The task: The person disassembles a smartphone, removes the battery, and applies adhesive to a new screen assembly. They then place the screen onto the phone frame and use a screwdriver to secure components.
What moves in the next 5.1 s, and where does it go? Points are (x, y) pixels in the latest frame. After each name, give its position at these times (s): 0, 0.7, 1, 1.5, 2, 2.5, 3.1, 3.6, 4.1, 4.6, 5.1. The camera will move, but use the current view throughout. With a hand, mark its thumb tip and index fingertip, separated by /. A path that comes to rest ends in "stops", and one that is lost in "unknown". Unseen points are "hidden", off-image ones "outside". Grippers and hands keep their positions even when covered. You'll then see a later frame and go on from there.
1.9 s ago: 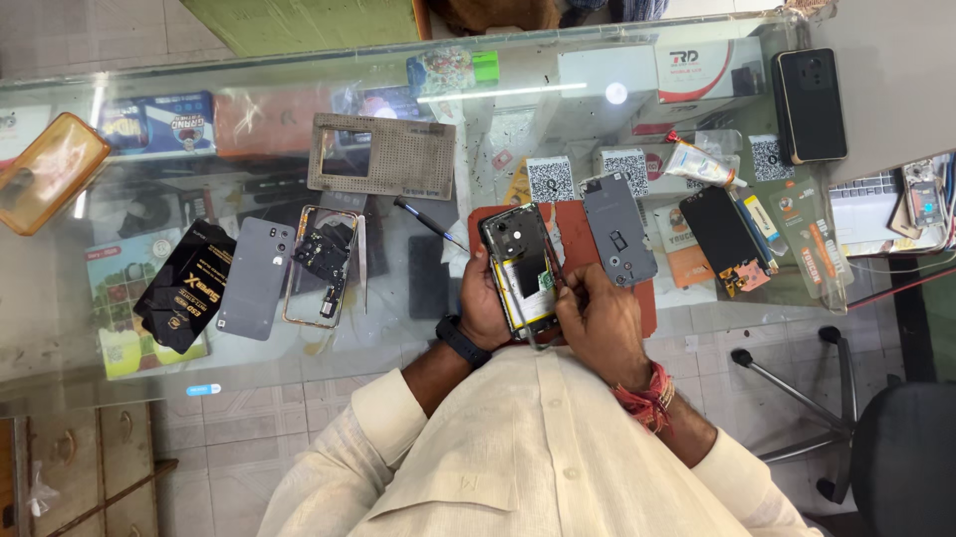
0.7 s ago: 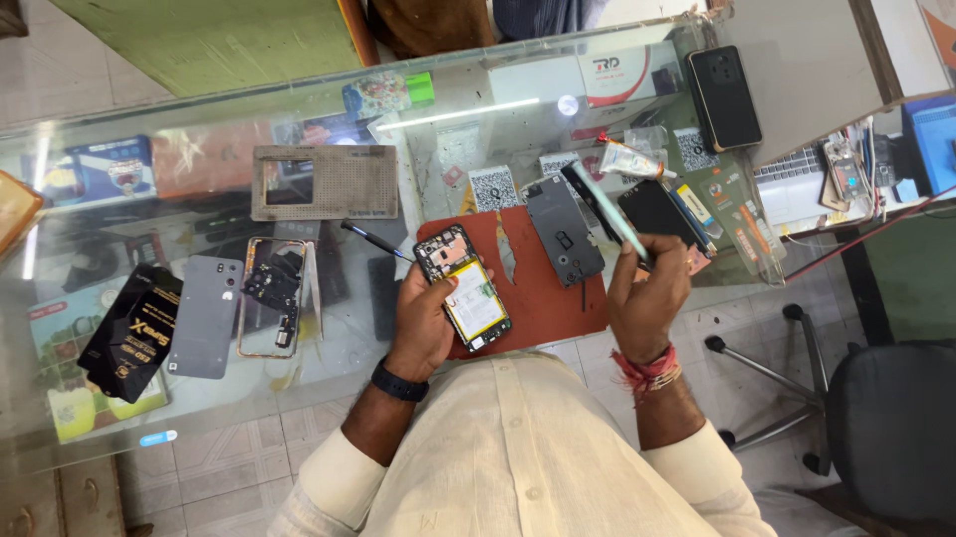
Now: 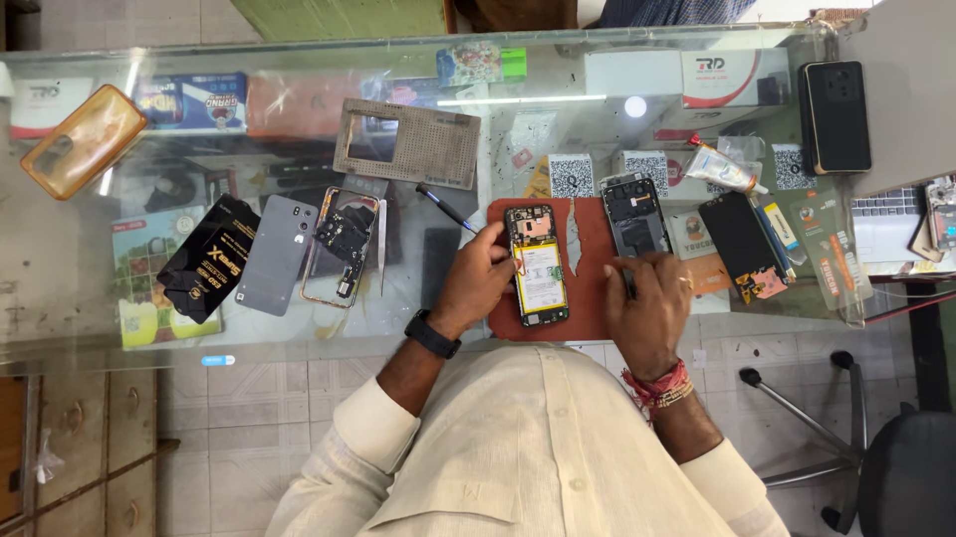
opened smartphone body with screen: (536, 265) (531, 264) (529, 264) (527, 263) (524, 263) (522, 264) (528, 265) (523, 265) (540, 270) (506, 283) (502, 296)
white battery with yellow edges: (539, 277) (532, 277) (531, 277) (529, 275) (520, 279) (515, 281) (529, 277) (524, 278) (540, 284) (498, 297) (493, 299)
left hand: (520, 258)/(517, 222) (502, 297)/(494, 287) (505, 296)/(497, 284) (514, 285)/(495, 276) (508, 281)/(495, 277) (499, 280)/(495, 275) (507, 266)/(498, 257) (502, 304)/(498, 275) (498, 258)/(532, 256) (476, 222)/(546, 252) (467, 221)/(543, 258)
right hand: (611, 268)/(619, 263) (555, 231)/(555, 226) (554, 228)/(553, 222) (548, 221)/(548, 218) (522, 240)/(518, 237) (519, 241)/(515, 240) (561, 276)/(574, 269) (553, 269)/(561, 279) (576, 278)/(571, 283) (541, 319)/(511, 299) (536, 320)/(526, 324)

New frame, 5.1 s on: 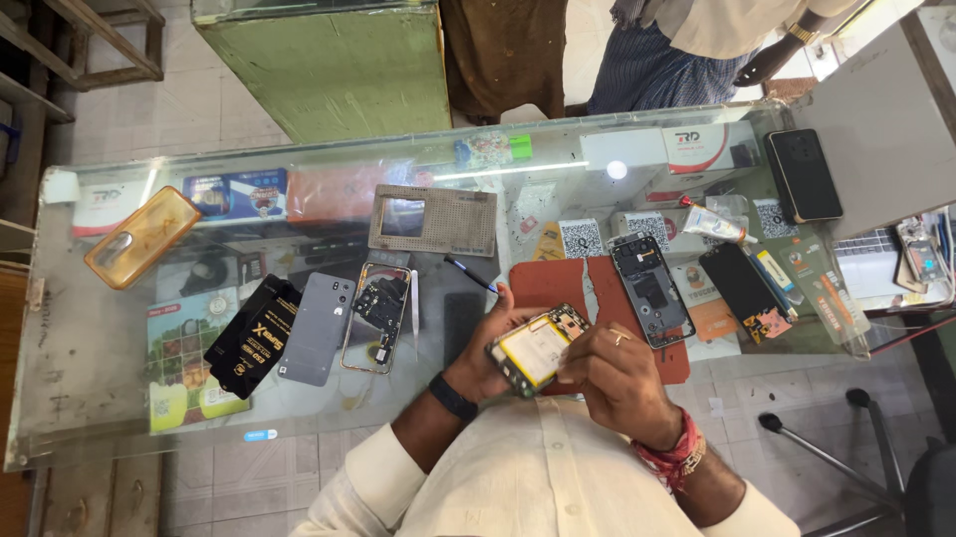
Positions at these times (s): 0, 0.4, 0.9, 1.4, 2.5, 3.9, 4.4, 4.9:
opened smartphone body with screen: (541, 349) (558, 330) (562, 347) (549, 342) (498, 318) (566, 317) stops
white battery with yellow edges: (533, 352) (563, 342) (569, 336) (574, 331) (666, 296) (654, 297) stops
left hand: (499, 284)/(570, 312) (550, 320)/(541, 270) (569, 308)/(576, 280) (541, 290)/(564, 281) (473, 282)/(492, 246) (540, 290)/(596, 312) (544, 292)/(591, 309) (543, 293)/(593, 317)
right hand: (578, 368)/(571, 371) (563, 333)/(570, 332) (559, 329)/(565, 351) (585, 319)/(584, 345) (689, 279)/(703, 266) (603, 294)/(600, 281) (592, 288)/(592, 285) (593, 288)/(593, 287)

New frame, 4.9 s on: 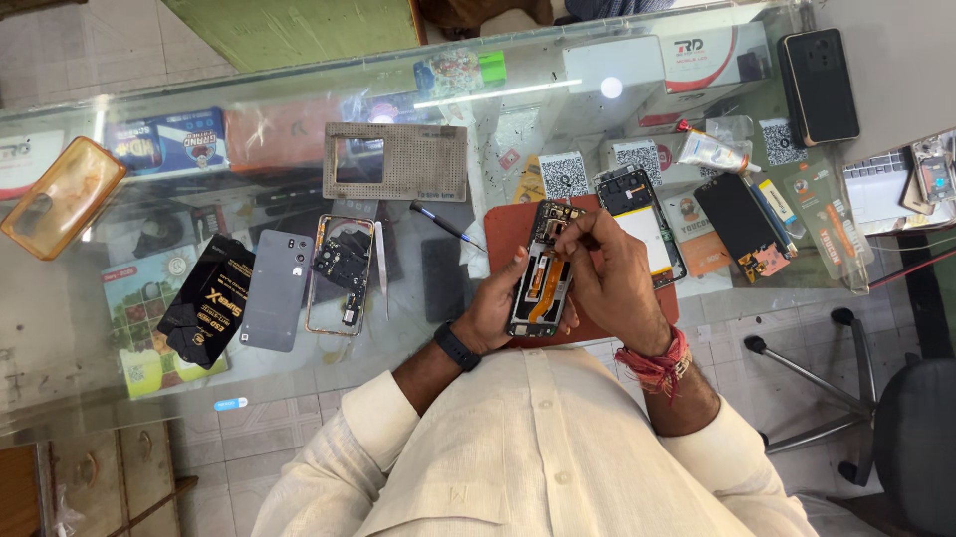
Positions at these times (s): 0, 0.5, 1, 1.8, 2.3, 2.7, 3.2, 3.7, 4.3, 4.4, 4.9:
opened smartphone body with screen: (545, 270) (543, 271) (529, 255) (528, 249) (532, 244) (534, 245) (564, 260) (538, 275) (542, 280) (546, 272) (558, 279)
left hand: (516, 245)/(573, 269) (512, 245)/(570, 269) (495, 234)/(551, 238) (521, 264)/(544, 218) (535, 251)/(528, 202) (548, 268)/(526, 203) (497, 222)/(528, 200) (475, 231)/(554, 215) (486, 271)/(568, 241) (495, 291)/(569, 247) (517, 295)/(582, 256)
right hand: (571, 240)/(570, 239) (546, 257)/(550, 248) (558, 281)/(566, 282) (528, 320)/(551, 283) (550, 294)/(554, 273) (555, 296)/(558, 281) (617, 282)/(591, 276) (584, 281)/(546, 267) (570, 288)/(551, 264) (564, 286)/(552, 280) (557, 289)/(550, 294)

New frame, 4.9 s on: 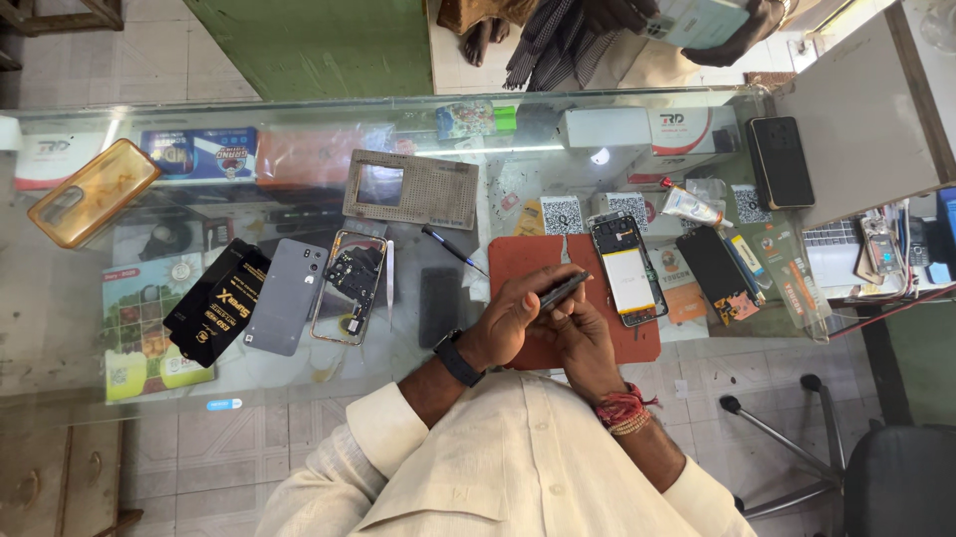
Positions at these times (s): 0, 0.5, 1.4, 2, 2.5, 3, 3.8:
opened smartphone body with screen: (559, 295) (529, 288) (541, 284) (488, 287) (432, 300) (457, 333) (507, 418)
black phone with gold trim: (781, 163) (781, 163) (781, 163) (781, 163) (781, 163) (781, 163) (883, 165)
left hand: (527, 298)/(582, 274) (507, 247)/(542, 235) (522, 262)/(559, 244) (439, 268)/(494, 237) (369, 270)/(437, 250) (389, 313)/(456, 273) (462, 402)/(499, 339)
right hand: (554, 310)/(547, 314) (532, 321)/(544, 296) (515, 344)/(537, 300) (557, 338)/(575, 299) (535, 388)/(553, 388) (735, 291)/(741, 290) (943, 236)/(938, 233)

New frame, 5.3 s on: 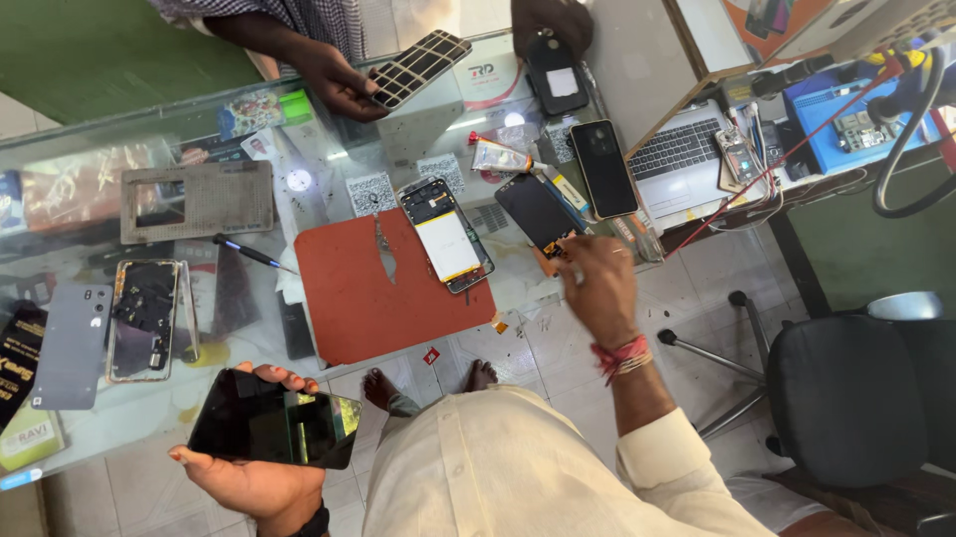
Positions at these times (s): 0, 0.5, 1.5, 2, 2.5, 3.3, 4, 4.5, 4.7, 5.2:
opened smartphone body with screen: (275, 419) (283, 442) (226, 512) outside outside outside (279, 328) (288, 332) (289, 330) (291, 324)
black Super X screen protector: (18, 362) (18, 362) (18, 362) (18, 362) outside (196, 445) (467, 324) (344, 395) (328, 401) (301, 393)
left hand: (170, 454)/(257, 385) (180, 484)/(262, 405) outside/(201, 448) outside outside outside (219, 316)/(312, 279) (248, 316)/(325, 292) (254, 308)/(329, 293) (266, 289)/(336, 287)
right hand: (554, 262)/(559, 248) (641, 235)/(652, 242) (377, 401)/(372, 378) outside outside (139, 524)/(142, 488) (349, 318)/(359, 309) (243, 349)/(251, 321) (241, 354)/(244, 324) (244, 336)/(249, 314)

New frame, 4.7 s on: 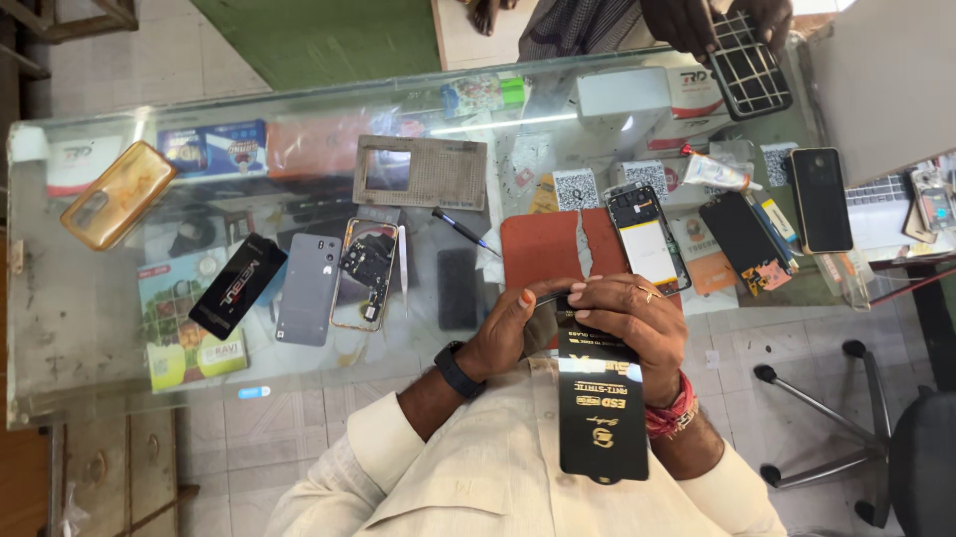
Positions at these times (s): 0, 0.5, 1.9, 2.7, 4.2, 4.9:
opened smartphone body with screen: (545, 316) (544, 311) (568, 319) (527, 304) (517, 381) outside
black Super X screen protector: (602, 394) (579, 383) (652, 398) (565, 258) (547, 272) (547, 272)
left hand: (528, 292)/(577, 287) (536, 275)/(584, 282) (551, 293)/(600, 295) (502, 300)/(551, 268) (459, 354)/(512, 309) outside
right hand: (568, 340)/(582, 314) (563, 323)/(576, 304) (593, 328)/(614, 314) (598, 296)/(633, 265) (521, 457)/(556, 372) outside

